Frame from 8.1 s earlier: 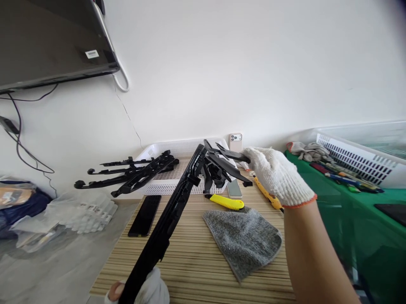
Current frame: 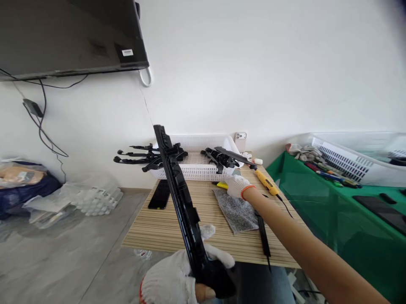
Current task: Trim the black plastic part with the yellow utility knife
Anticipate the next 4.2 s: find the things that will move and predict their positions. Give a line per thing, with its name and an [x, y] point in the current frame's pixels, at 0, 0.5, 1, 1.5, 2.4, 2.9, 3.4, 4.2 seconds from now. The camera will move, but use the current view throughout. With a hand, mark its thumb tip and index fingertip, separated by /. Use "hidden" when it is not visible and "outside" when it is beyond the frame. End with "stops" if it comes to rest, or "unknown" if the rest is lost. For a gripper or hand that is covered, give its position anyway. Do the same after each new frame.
long black plastic part: [183, 207] [182, 209] [190, 198] [192, 183] [193, 189] [193, 192] [195, 187] [194, 185]
yellow utility knife: [223, 186] [230, 196] [268, 230] [245, 217] [252, 167] [255, 148] [249, 173] [233, 238]
left hand: outside/[226, 267] [207, 279]/[210, 254] [204, 253]/[205, 214] [200, 225]/[201, 204] [204, 215]/[202, 211] [201, 219]/[201, 210] [214, 223]/[201, 209] [187, 203]/[204, 211]
right hand: [225, 190]/[226, 183] [232, 198]/[224, 191] [254, 228]/[251, 215] [244, 216]/[239, 207] unknown

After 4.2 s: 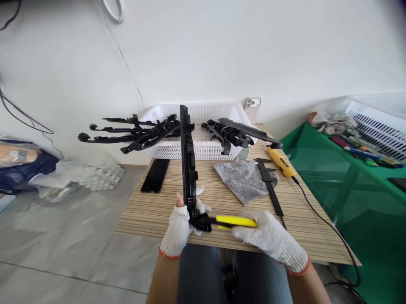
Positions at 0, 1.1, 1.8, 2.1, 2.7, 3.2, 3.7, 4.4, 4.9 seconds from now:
long black plastic part: [189, 169] [195, 166] [197, 166] [194, 166] [192, 168] [185, 168] [191, 168] [192, 165] [194, 163]
yellow utility knife: [233, 221] [237, 220] [236, 210] [232, 208] [238, 225] [239, 226] [243, 222] [241, 226] [237, 227]
left hand: [180, 192]/[202, 199] [191, 191]/[205, 198] [194, 192]/[205, 196] [194, 192]/[203, 194] [187, 189]/[203, 191] [183, 188]/[197, 187] [186, 191]/[199, 189] [188, 188]/[201, 189] [190, 188]/[203, 189]
right hand: [231, 228]/[240, 232] [231, 226]/[231, 221] [233, 218]/[233, 212] [232, 218]/[231, 209] [234, 236]/[233, 228] [235, 232]/[233, 223] stops

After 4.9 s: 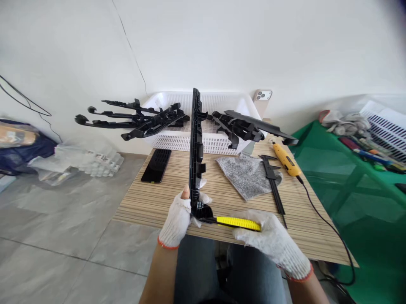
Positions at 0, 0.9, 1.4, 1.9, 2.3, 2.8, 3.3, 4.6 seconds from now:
yellow utility knife: [236, 222] [236, 217] [242, 214] [238, 215] [238, 215] [238, 217] [239, 215] [233, 204]
right hand: [232, 227]/[230, 218] [232, 223]/[230, 214] [233, 222]/[231, 211] [233, 225]/[230, 214] [232, 224]/[230, 213] [232, 224]/[229, 213] [232, 222]/[229, 213] [233, 217]/[232, 204]

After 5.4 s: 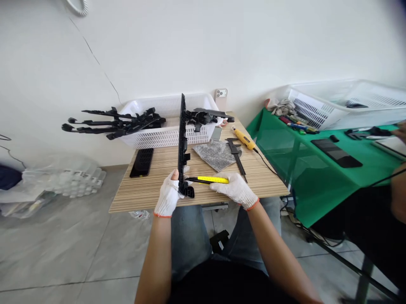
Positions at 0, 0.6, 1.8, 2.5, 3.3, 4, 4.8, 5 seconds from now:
long black plastic part: [183, 147] [179, 158] [171, 161] [172, 161] [173, 159] [174, 159] [170, 158] [170, 159]
yellow utility knife: [211, 180] [208, 185] [196, 173] [198, 170] [202, 170] [196, 173] stops
left hand: [178, 167]/[187, 169] [176, 171]/[185, 179] [177, 169]/[180, 171] [182, 176]/[181, 174] [186, 175]/[183, 168] [184, 175]/[184, 172] [180, 170]/[178, 171] [173, 172]/[176, 172]
right hand: [209, 186]/[208, 182] [209, 192]/[205, 186] [199, 177]/[199, 168] [202, 172]/[202, 169] [205, 175]/[207, 171] [197, 180]/[201, 176] [193, 176]/[202, 177] [195, 174]/[202, 176]

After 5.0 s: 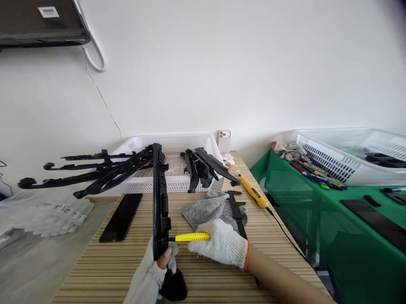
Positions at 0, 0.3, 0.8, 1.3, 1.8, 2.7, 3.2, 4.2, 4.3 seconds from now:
left hand: [161, 240]/[166, 236] [169, 242]/[165, 235] [162, 240]/[165, 232] [168, 238]/[167, 235] [164, 237]/[168, 235] [171, 249]/[168, 243] [172, 246]/[172, 246] stops
right hand: [190, 246]/[199, 247] [189, 251]/[201, 249] [190, 248]/[200, 248] [190, 247]/[199, 246] [189, 250]/[203, 243] [189, 253]/[205, 241] stops

